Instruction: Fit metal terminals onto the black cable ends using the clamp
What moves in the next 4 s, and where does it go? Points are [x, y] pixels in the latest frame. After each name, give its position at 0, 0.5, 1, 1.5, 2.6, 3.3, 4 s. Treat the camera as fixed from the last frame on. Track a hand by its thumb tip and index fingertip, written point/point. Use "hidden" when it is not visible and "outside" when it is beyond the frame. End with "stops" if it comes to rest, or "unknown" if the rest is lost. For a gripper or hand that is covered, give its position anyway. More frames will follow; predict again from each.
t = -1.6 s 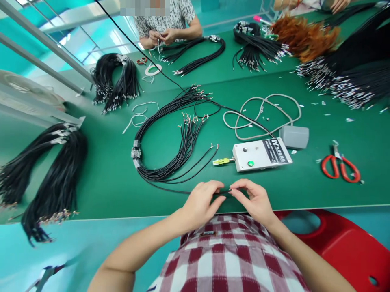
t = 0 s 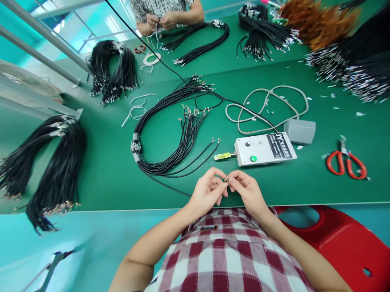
taped bundle of black cables: [136, 146] [136, 146] [136, 146] [134, 146] [135, 146] [132, 148] [101, 129]
left hand: [230, 181]/[226, 180] [225, 177]/[220, 178] [223, 177]/[220, 180] [212, 159]/[207, 163] [213, 156]/[211, 158] [156, 130]/[148, 124] [108, 125]/[108, 136]
right hand: [228, 177]/[228, 182] [226, 178]/[227, 183] [223, 180]/[223, 182] [228, 155]/[223, 153] [261, 170]/[257, 171] [249, 185]/[244, 182] [247, 187]/[244, 180]

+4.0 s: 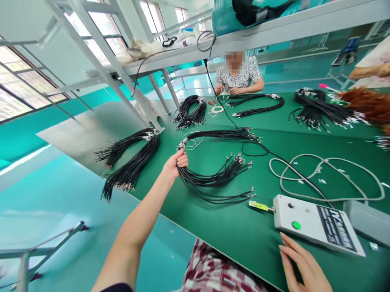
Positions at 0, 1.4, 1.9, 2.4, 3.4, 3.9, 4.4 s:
taped bundle of black cables: [182, 149] [184, 204] [227, 180] [185, 176] [183, 169] stops
left hand: [185, 148]/[182, 155] [156, 182]/[165, 179] [215, 150]/[216, 152] [206, 145]/[210, 144] unknown
right hand: [281, 258]/[278, 246] [305, 219]/[279, 208] unknown

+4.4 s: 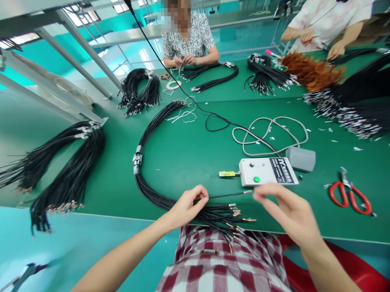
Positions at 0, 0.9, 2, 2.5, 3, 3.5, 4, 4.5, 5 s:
taped bundle of black cables: [138, 160] [143, 159] [144, 160] stops
left hand: [209, 198]/[208, 202] [231, 189]/[230, 200] [235, 191]/[232, 201] [233, 191]/[231, 200] [234, 192]/[232, 201] [235, 193]/[233, 200] [235, 192]/[232, 199] [235, 193]/[234, 197] [237, 192]/[236, 194]

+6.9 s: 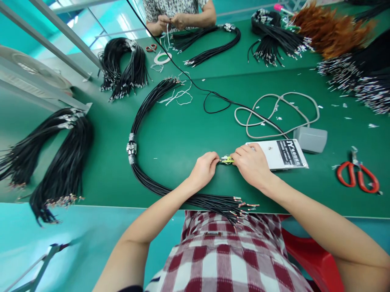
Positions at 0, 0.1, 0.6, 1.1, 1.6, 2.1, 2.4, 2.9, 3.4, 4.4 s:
left hand: [217, 158]/[219, 163] [218, 158]/[220, 163] [218, 158]/[220, 163] [212, 157]/[214, 162] [175, 106]/[170, 97] [187, 194]/[186, 200] [184, 193]/[183, 197] [257, 189]/[254, 191] [241, 177]/[237, 182] [245, 180]/[243, 175]
right hand: [237, 157]/[235, 160] [237, 157]/[235, 160] [256, 165]/[254, 160] [267, 176]/[264, 177] [259, 193]/[254, 191] [256, 190]/[252, 187] [249, 180]/[239, 178] [241, 214]/[231, 213] [247, 182]/[242, 171] [241, 179]/[241, 181]

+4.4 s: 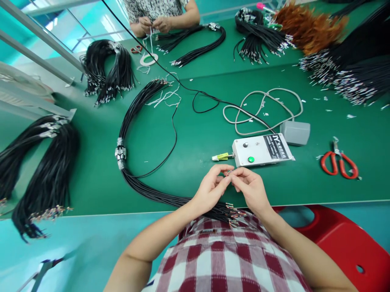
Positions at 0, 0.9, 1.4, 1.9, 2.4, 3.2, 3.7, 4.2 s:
taped bundle of black cables: [121, 153] [120, 154] [118, 154] [118, 154] [113, 155] [116, 153] [113, 153] [118, 154]
left hand: [232, 176]/[231, 171] [224, 173]/[221, 176] [226, 171]/[224, 173] [220, 170]/[220, 174] [208, 160]/[206, 162] [211, 157]/[209, 159] [207, 156]/[203, 159] [201, 162]/[193, 162]
right hand: [229, 175]/[230, 178] [228, 177]/[227, 176] [225, 175]/[226, 178] [227, 172]/[226, 170] [226, 155]/[224, 156] [246, 160]/[244, 157] [256, 170]/[254, 172] [251, 185]/[248, 182]

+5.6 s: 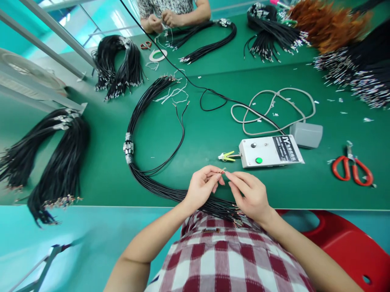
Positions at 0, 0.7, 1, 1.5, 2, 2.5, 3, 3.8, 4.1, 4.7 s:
left hand: [224, 173]/[223, 174] [223, 178]/[226, 177] [222, 188]/[229, 175] [221, 181]/[226, 177] [225, 175]/[223, 179] [225, 177]/[224, 175] [229, 177]/[222, 178] [225, 174]/[221, 179] [220, 163]/[214, 167] [218, 155]/[214, 158]
right hand: [233, 183]/[225, 173] [227, 175]/[229, 177] [230, 187]/[232, 188] [222, 182]/[222, 184] [222, 183]/[222, 184] [221, 181]/[222, 184] [224, 181]/[226, 184] [227, 177]/[225, 178] [231, 159]/[228, 154] [233, 153]/[232, 157]

